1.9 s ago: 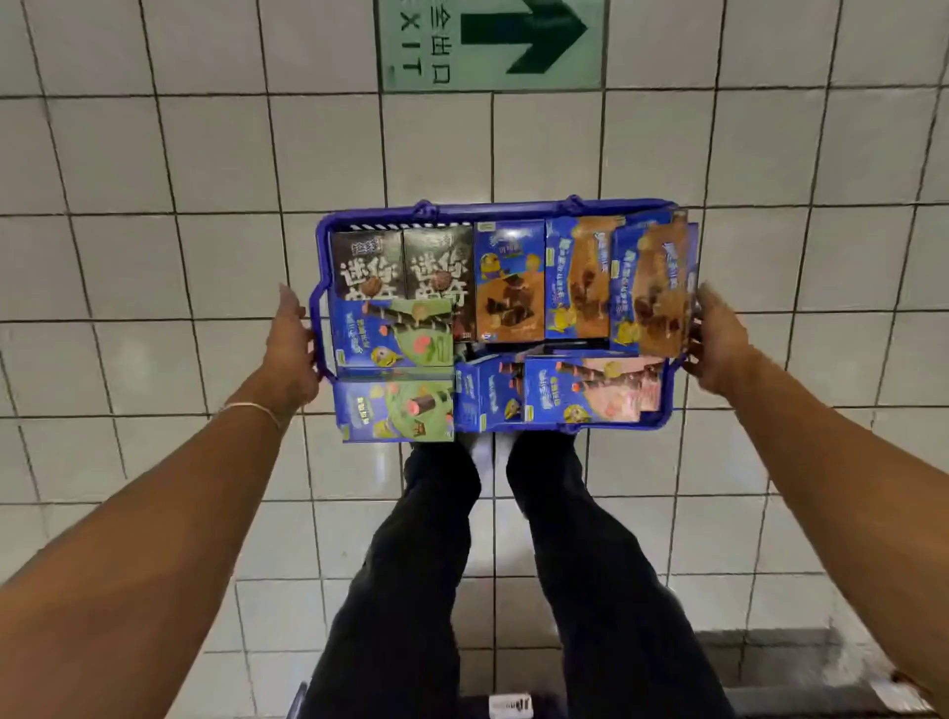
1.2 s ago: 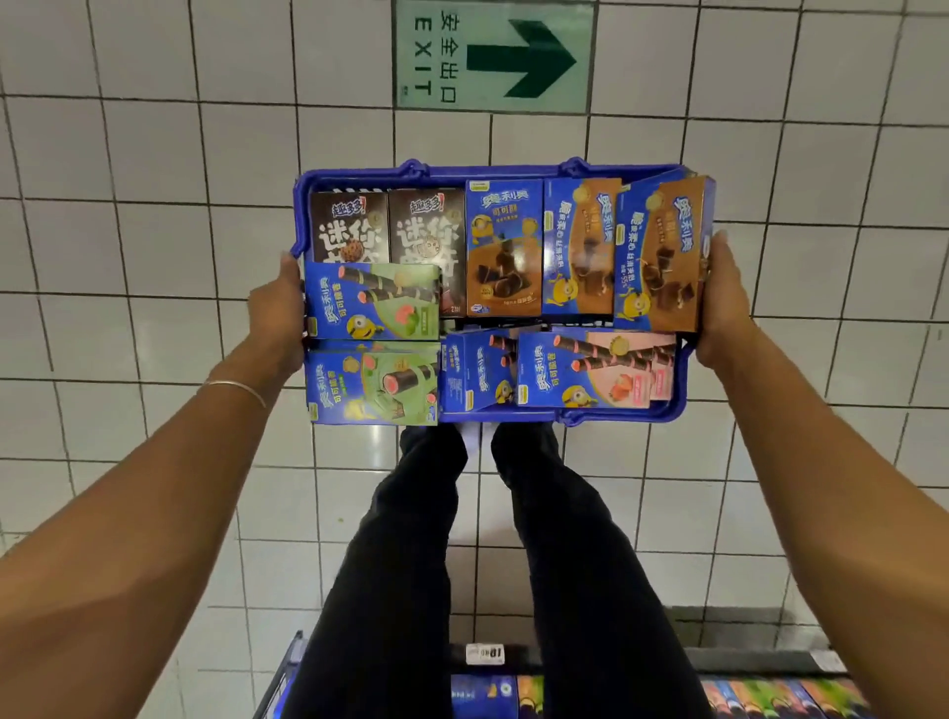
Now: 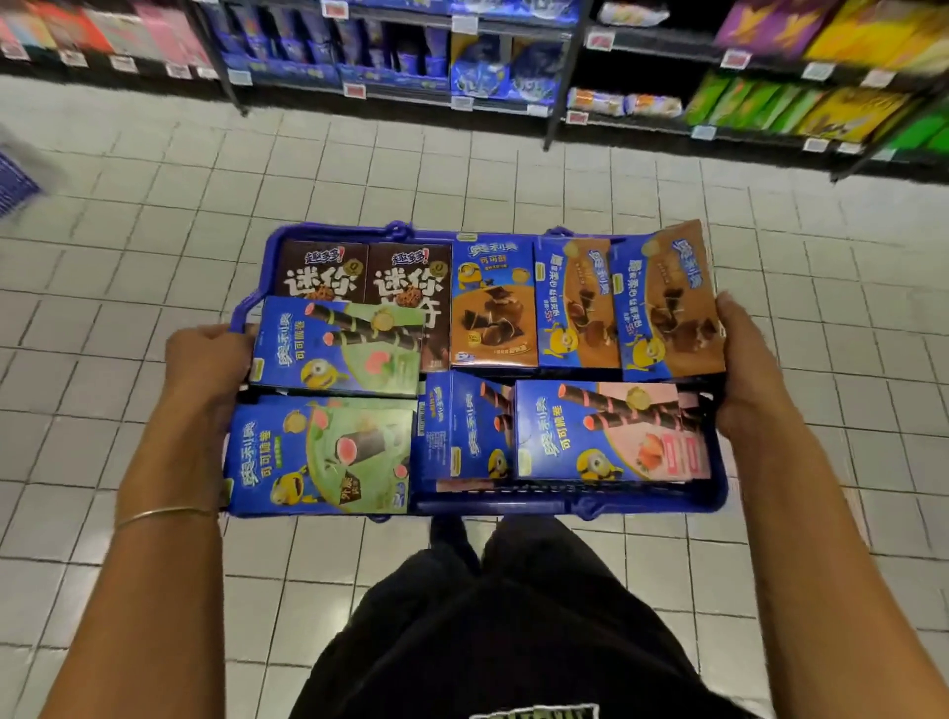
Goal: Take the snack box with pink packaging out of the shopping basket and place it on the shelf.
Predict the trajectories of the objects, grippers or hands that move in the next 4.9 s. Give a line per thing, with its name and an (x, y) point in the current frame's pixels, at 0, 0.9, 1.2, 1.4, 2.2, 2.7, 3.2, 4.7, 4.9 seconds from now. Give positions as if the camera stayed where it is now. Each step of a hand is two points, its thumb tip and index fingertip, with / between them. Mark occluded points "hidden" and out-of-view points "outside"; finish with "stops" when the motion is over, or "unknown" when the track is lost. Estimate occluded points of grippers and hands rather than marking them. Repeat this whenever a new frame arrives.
blue plastic shopping basket: (477, 371) (389, 96) (379, 91) (379, 109) (391, 167) (391, 179) stops
pink strawberry wafer-stick box: (608, 431) (608, 431) (608, 431) (608, 431) (608, 431) (608, 431) (608, 431) (402, 128) (396, 112)
left hand: (255, 323)/(249, 340) outside outside/(232, 8) (236, 23)/(244, 41) (296, 112)/(306, 120) (303, 116)/(310, 133) (311, 120)/(291, 121) (382, 117)/(384, 116) (378, 100)/(376, 96)
right hand: (717, 292)/(680, 315) outside outside outside/(423, 7) (444, 100)/(425, 104) (443, 108)/(429, 122) (443, 112)/(447, 131) (412, 136)/(414, 137) (404, 121)/(408, 131)

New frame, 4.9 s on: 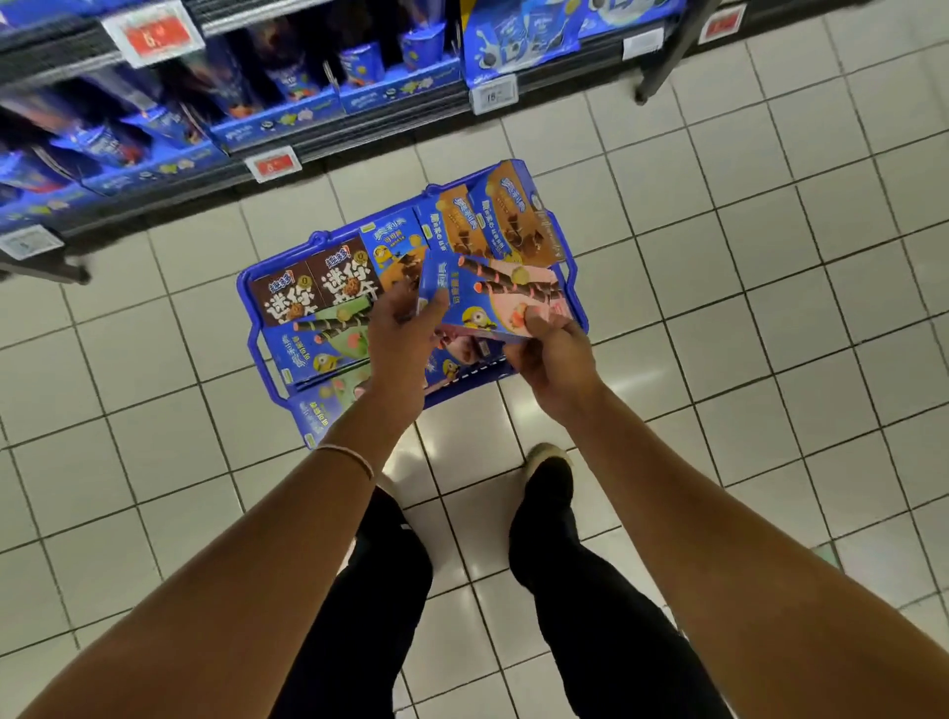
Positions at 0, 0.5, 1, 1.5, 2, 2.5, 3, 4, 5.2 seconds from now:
pink strawberry wafer-stick box: (494, 298) (439, 245) (341, 255) (312, 292) (324, 247) hidden hidden hidden (321, 275)
pink strawberry wafer-stick box: hidden hidden (433, 374) (432, 329) (422, 368) (421, 369) (420, 374) hidden hidden
pink strawberry wafer-stick box: hidden (532, 316) (532, 316) (532, 316) (532, 316) (513, 321) (507, 334) (431, 375) (431, 386)
left hand: (444, 295)/(435, 287) (421, 302)/(422, 284) (349, 355)/(360, 329) (325, 387)/(326, 366) (394, 361)/(405, 340) (409, 366)/(406, 344) (408, 369)/(408, 350) (427, 367)/(417, 348) (428, 365)/(396, 355)
right hand: (524, 314)/(523, 312) (454, 350)/(443, 344) (433, 397)/(412, 328) (417, 343)/(436, 290) (402, 359)/(416, 331) (489, 345)/(502, 294) (484, 360)/(505, 290) (464, 337)/(445, 333) (447, 353)/(455, 337)

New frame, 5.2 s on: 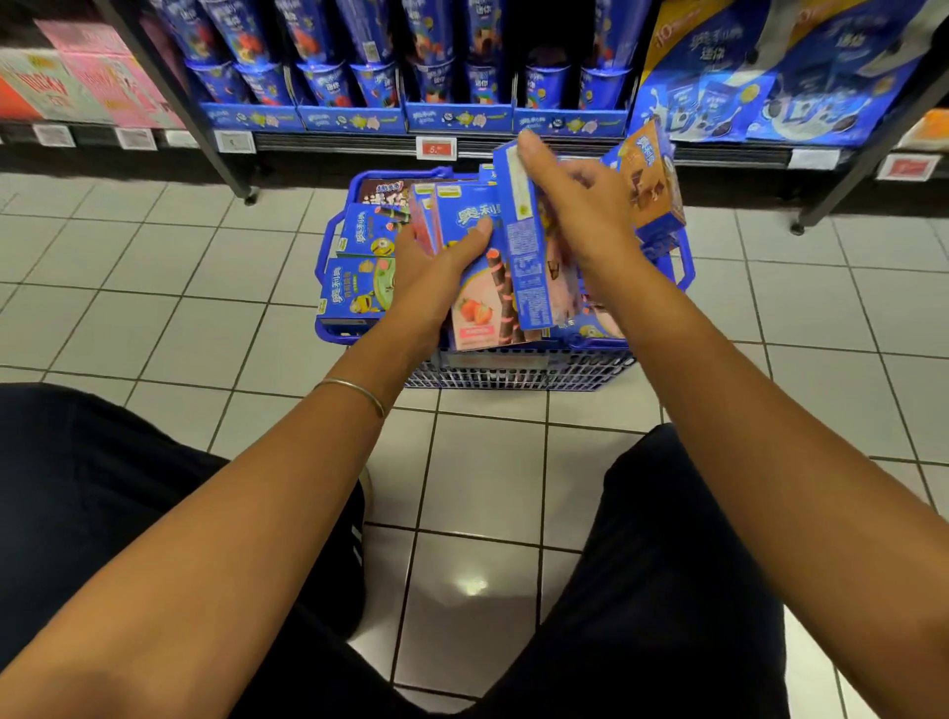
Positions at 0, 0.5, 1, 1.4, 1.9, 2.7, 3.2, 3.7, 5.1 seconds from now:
pink strawberry wafer-stick box: (477, 270) (469, 298) hidden hidden hidden hidden hidden hidden hidden
pink box with single wafer-roll picture: (534, 237) (529, 268) (449, 228) (417, 218) (385, 150) hidden hidden hidden hidden
pink box with single wafer-roll picture: hidden hidden hidden (481, 303) (484, 181) hidden hidden hidden hidden
left hand: (486, 229)/(457, 230) (465, 202)/(454, 237) (430, 204)/(434, 220) (387, 197)/(410, 204) (355, 126)/(383, 133) unknown
right hand: (520, 142)/(533, 193) (502, 185)/(555, 215) (526, 253)/(530, 256) (466, 334)/(475, 277) (498, 177)/(533, 174) unknown

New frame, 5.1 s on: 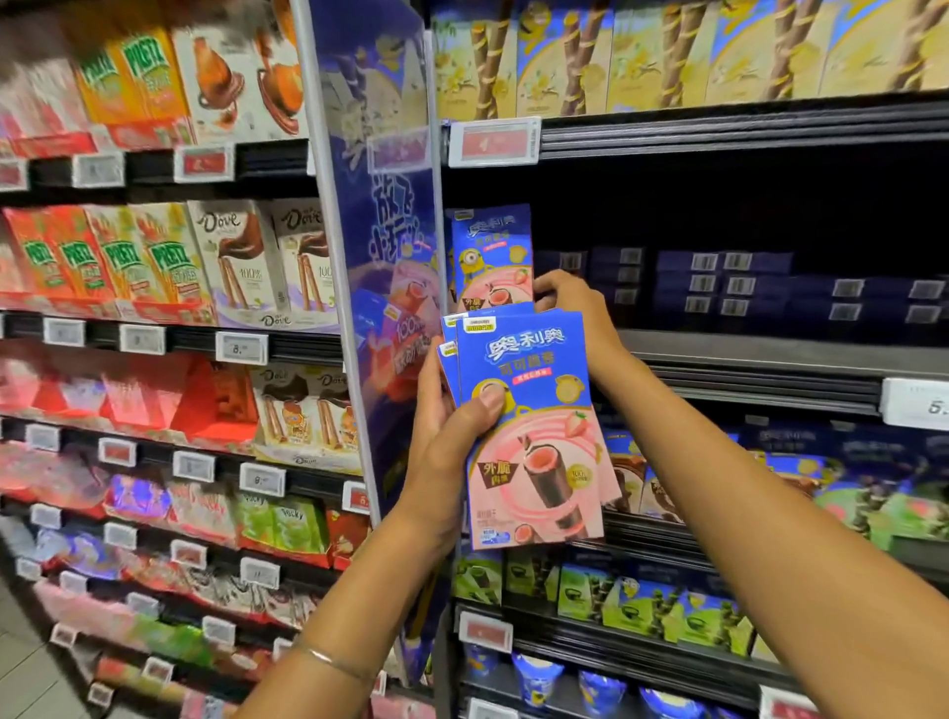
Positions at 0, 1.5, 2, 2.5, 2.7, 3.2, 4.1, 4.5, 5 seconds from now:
pink strawberry wafer-stick box: hidden hidden (530, 431) (529, 407) (520, 409) (523, 396) (541, 397) (535, 397) (547, 396)
pink box with single wafer-roll picture: (529, 427) (552, 389) (597, 376) (582, 309) (581, 285) (590, 272) (641, 279) (602, 272) (647, 272)
left hand: (499, 387)/(482, 347) (538, 357)/(520, 339) (506, 344)/(496, 348) (497, 324)/(490, 328) (490, 329)/(487, 336) (484, 321)/(502, 328) (511, 314)/(525, 331) (499, 323)/(522, 335) (512, 320)/(542, 330)
right hand: (537, 302)/(535, 297) (593, 321)/(579, 330) (600, 359)/(587, 352) (593, 287)/(570, 284) (595, 263)/(571, 275) (602, 259)/(561, 275) (643, 261)/(622, 276) (603, 264)/(616, 267) (663, 275)/(669, 278)

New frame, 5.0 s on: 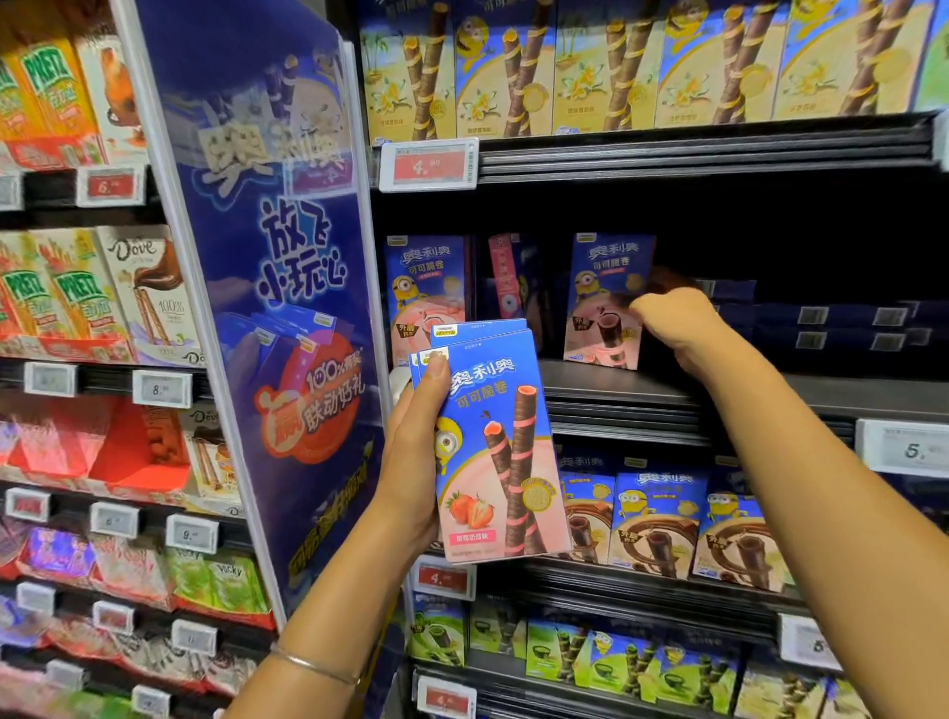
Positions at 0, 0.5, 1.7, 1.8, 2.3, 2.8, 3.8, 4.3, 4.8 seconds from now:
pink strawberry wafer-stick box: (494, 446) (496, 453) (491, 469) (488, 469) (486, 433) (496, 443) (497, 438) (623, 321) (677, 296)
pink box with single wafer-roll picture: (608, 301) (603, 296) (603, 296) (603, 296) (604, 291) (590, 296) (580, 293) stops
left hand: (450, 362)/(490, 370) (451, 375)/(480, 381) (448, 384)/(482, 394) (445, 381)/(486, 391) (432, 351)/(482, 360) (450, 362)/(491, 372) (428, 339)/(470, 371) (432, 353)/(451, 372) (447, 350)/(462, 370)
right hand: (625, 304)/(631, 307) (605, 282)/(645, 273) (531, 338)/(537, 351) (530, 341)/(537, 341) (549, 318)/(556, 328) (613, 321)/(623, 327) (508, 468)/(517, 426) (626, 352)/(631, 330) (698, 332)/(701, 344)

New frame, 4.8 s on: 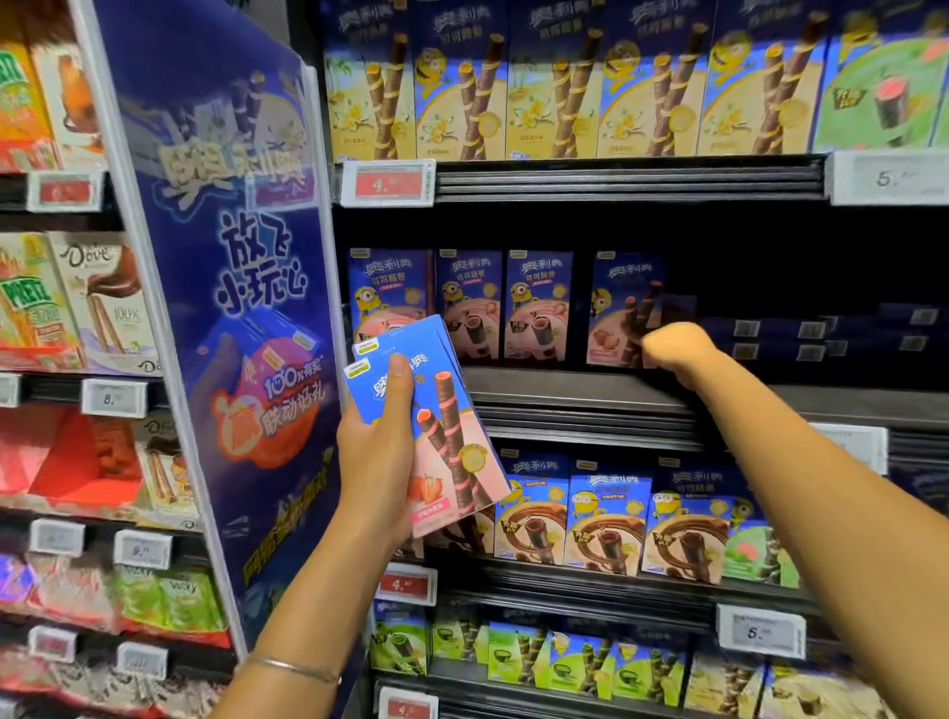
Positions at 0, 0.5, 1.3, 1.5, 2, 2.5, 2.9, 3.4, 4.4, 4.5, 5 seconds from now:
pink strawberry wafer-stick box: hidden hidden (479, 359) (507, 351) (489, 336) (492, 349) (529, 336) (501, 315) (479, 322) (479, 322) hidden
pink strawberry wafer-stick box: (427, 426) (435, 436) (550, 359) (607, 327) (685, 310) (661, 310) (666, 311) (666, 311) (666, 311) (666, 311) hidden
pink strawberry wafer-stick box: (624, 310) (596, 307) (598, 300) (598, 300) (598, 300) (598, 300) (598, 300) (598, 300) (598, 300) (598, 300) hidden
left hand: (404, 358)/(421, 378) (415, 372)/(430, 389) (488, 309)/(497, 341) (496, 315)/(487, 326) (479, 312)/(466, 303) (481, 322)/(469, 314) (513, 315)/(511, 307) (469, 356)/(431, 322) (470, 445)/(463, 424) (504, 530)/(508, 512) outside
right hand: (645, 343)/(647, 355) (592, 322)/(614, 318) (567, 373)/(574, 352) (621, 341)/(620, 327) (690, 318)/(708, 316) (661, 320)/(679, 314) (556, 326)/(557, 326) (512, 326)/(543, 335) (657, 430)/(646, 435) (748, 553)/(738, 561) unknown

